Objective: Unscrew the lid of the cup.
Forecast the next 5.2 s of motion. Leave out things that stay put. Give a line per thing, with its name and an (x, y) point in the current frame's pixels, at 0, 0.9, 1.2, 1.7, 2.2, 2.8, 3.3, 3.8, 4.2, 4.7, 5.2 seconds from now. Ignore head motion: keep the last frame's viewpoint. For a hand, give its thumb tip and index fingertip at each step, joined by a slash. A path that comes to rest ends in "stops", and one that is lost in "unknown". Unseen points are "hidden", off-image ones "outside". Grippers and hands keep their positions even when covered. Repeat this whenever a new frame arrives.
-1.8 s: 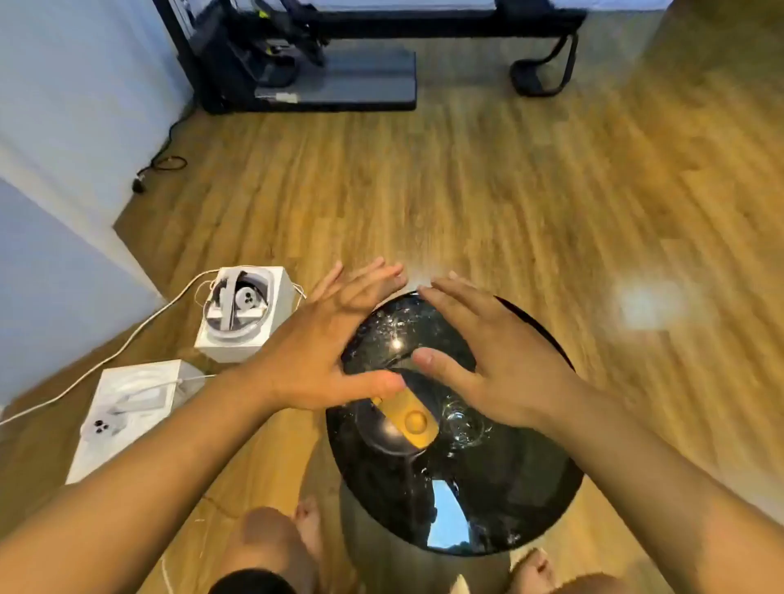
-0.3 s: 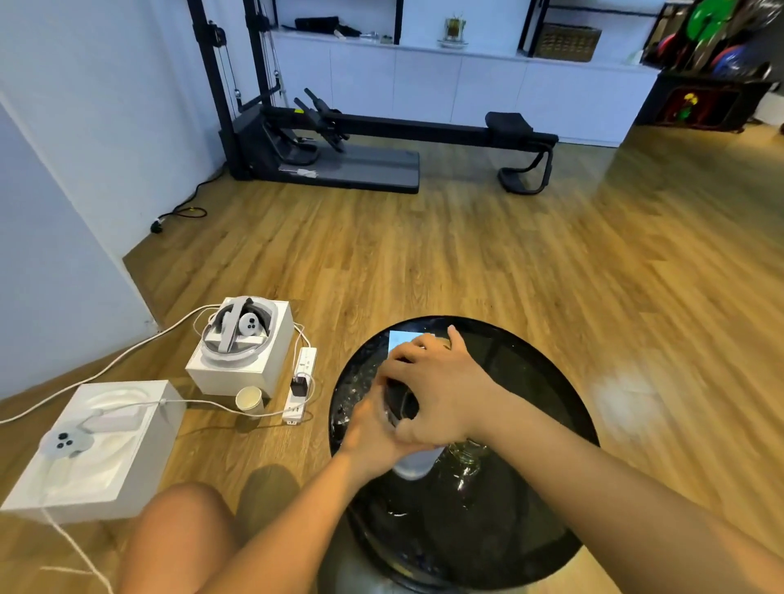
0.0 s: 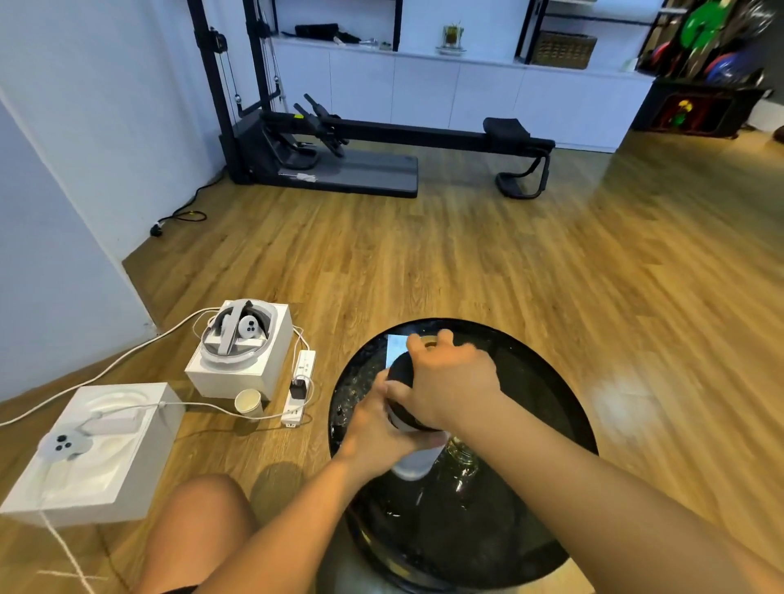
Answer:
right hand: (382, 381)/(416, 339) (384, 382)/(406, 344) (404, 399)/(388, 373) (399, 418)/(384, 369) (395, 419)/(400, 388) (382, 386)/(401, 324) (385, 393)/(392, 346) (406, 407)/(383, 349) (392, 408)/(387, 345) (395, 407)/(389, 369) (408, 419)/(383, 356)

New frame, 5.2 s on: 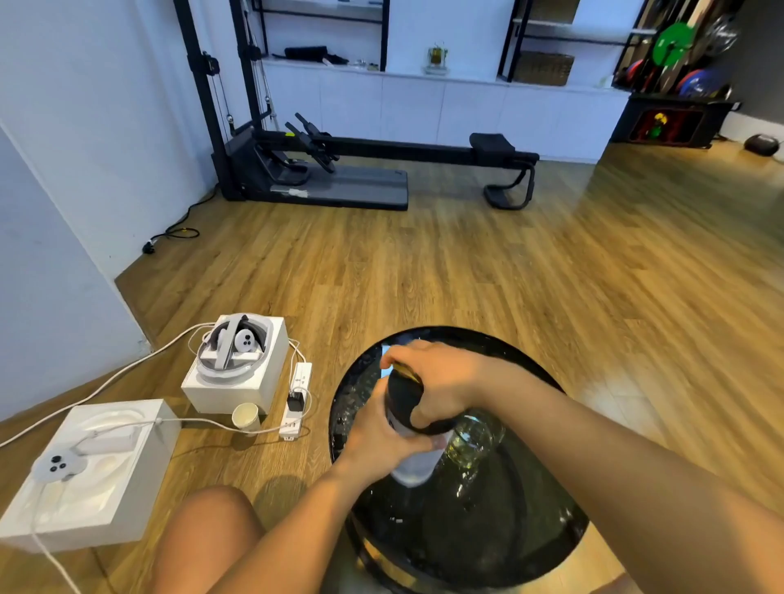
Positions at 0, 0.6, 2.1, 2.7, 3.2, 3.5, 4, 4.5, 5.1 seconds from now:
left hand: (445, 445)/(414, 387) (443, 446)/(415, 388) (443, 444)/(407, 384) (448, 445)/(405, 390) (453, 446)/(399, 372) (450, 437)/(409, 398) (450, 447)/(406, 385) (443, 445)/(412, 383) (449, 449)/(409, 391)
right hand: (409, 422)/(383, 363) (405, 438)/(381, 382) (400, 408)/(391, 378) (386, 383)/(402, 356) (390, 395)/(389, 346) (382, 378)/(410, 342) (385, 401)/(379, 349) (390, 418)/(396, 384) (390, 416)/(378, 348)

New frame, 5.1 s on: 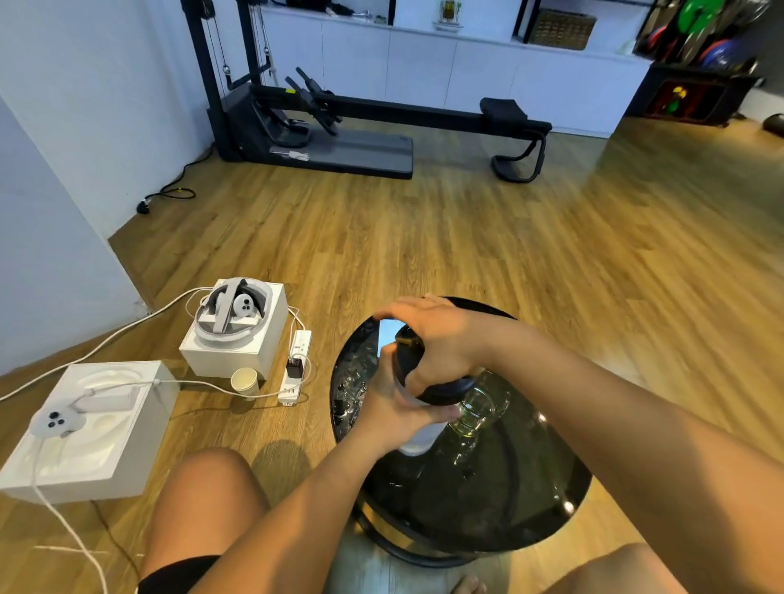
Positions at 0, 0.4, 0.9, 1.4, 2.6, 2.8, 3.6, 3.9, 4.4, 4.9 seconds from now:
translucent plastic shaker cup: (421, 430) (421, 430) (422, 430) (423, 430) (423, 430) (423, 430) (424, 430) (425, 430) (424, 430) (433, 392)
black lid with gold flip cap: (431, 366) (425, 371) (429, 367) (431, 366) (432, 368) (429, 370) (434, 369) (430, 368) (431, 367) (518, 323)
right hand: (398, 379)/(386, 310) (396, 384)/(387, 356) (383, 377)/(370, 332) (388, 370)/(390, 317) (392, 365)/(403, 330) (386, 376)/(384, 353) (400, 381)/(392, 344) (391, 347)/(413, 318) (404, 390)/(395, 327) (491, 359)/(497, 296)

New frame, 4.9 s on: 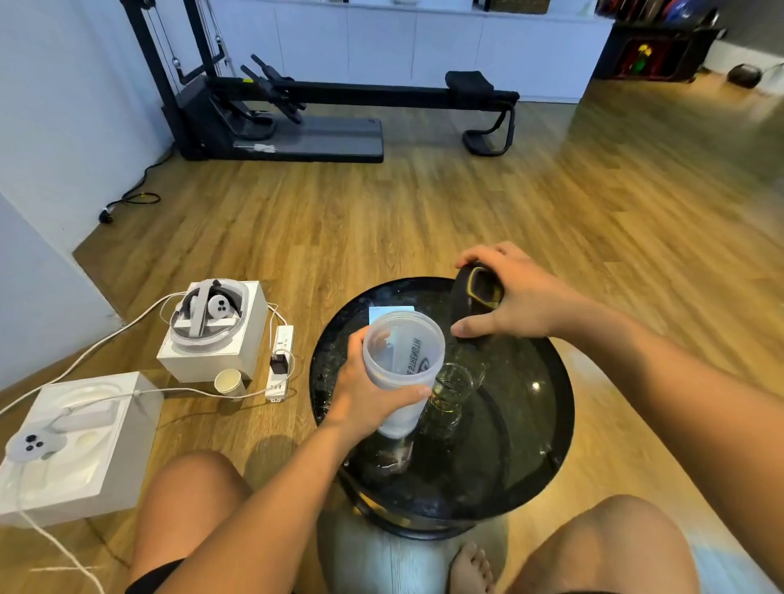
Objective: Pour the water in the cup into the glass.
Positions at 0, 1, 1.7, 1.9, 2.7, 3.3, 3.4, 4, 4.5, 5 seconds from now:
translucent plastic shaker cup: (403, 372) (397, 377) (388, 369) (390, 364) (395, 364) (395, 360) (397, 359) (401, 355) stops
black lid with gold flip cap: (478, 295) (525, 385) (523, 397) (523, 406) (515, 408) (510, 404) stops
left hand: (430, 393)/(385, 330) (436, 421)/(378, 362) (399, 419)/(369, 346) (395, 414)/(376, 341) (390, 411)/(392, 337) (385, 405)/(392, 333) (384, 405)/(393, 334) (381, 401)/(397, 334) stops
right hand: (454, 333)/(456, 270) (506, 414)/(545, 402) (555, 390)/(538, 410) (551, 391)/(535, 406) (518, 416)/(530, 388) (513, 414)/(533, 399) (509, 416)/(533, 394) stops

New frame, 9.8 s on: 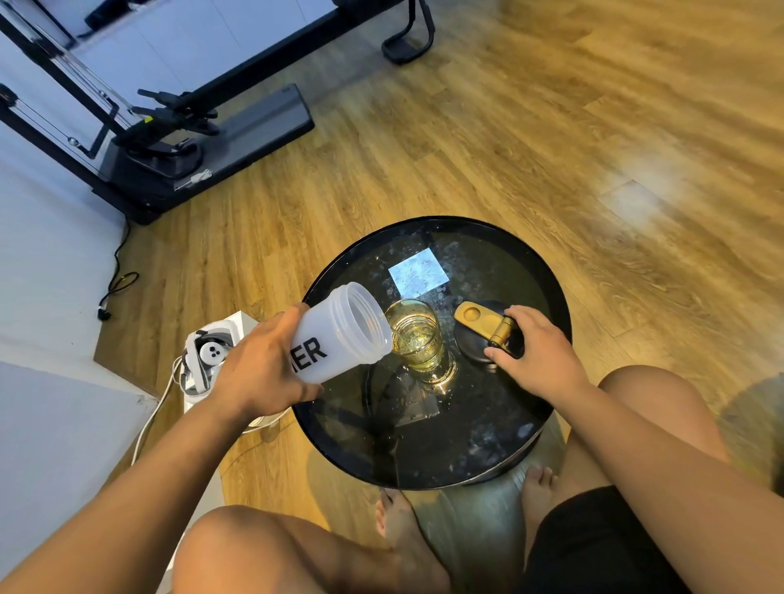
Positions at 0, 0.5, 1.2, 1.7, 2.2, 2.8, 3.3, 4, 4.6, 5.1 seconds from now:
left hand: (322, 398)/(313, 320) (320, 395)/(313, 320) (319, 395)/(313, 320) (318, 396)/(313, 319) (325, 403)/(315, 324) (335, 410)/(318, 333) (333, 405)/(317, 328) stops
right hand: (487, 350)/(505, 310) (487, 350)/(504, 311) (487, 349)/(505, 311) (487, 350)/(504, 311) (484, 350)/(501, 313) (478, 349)/(492, 307) stops

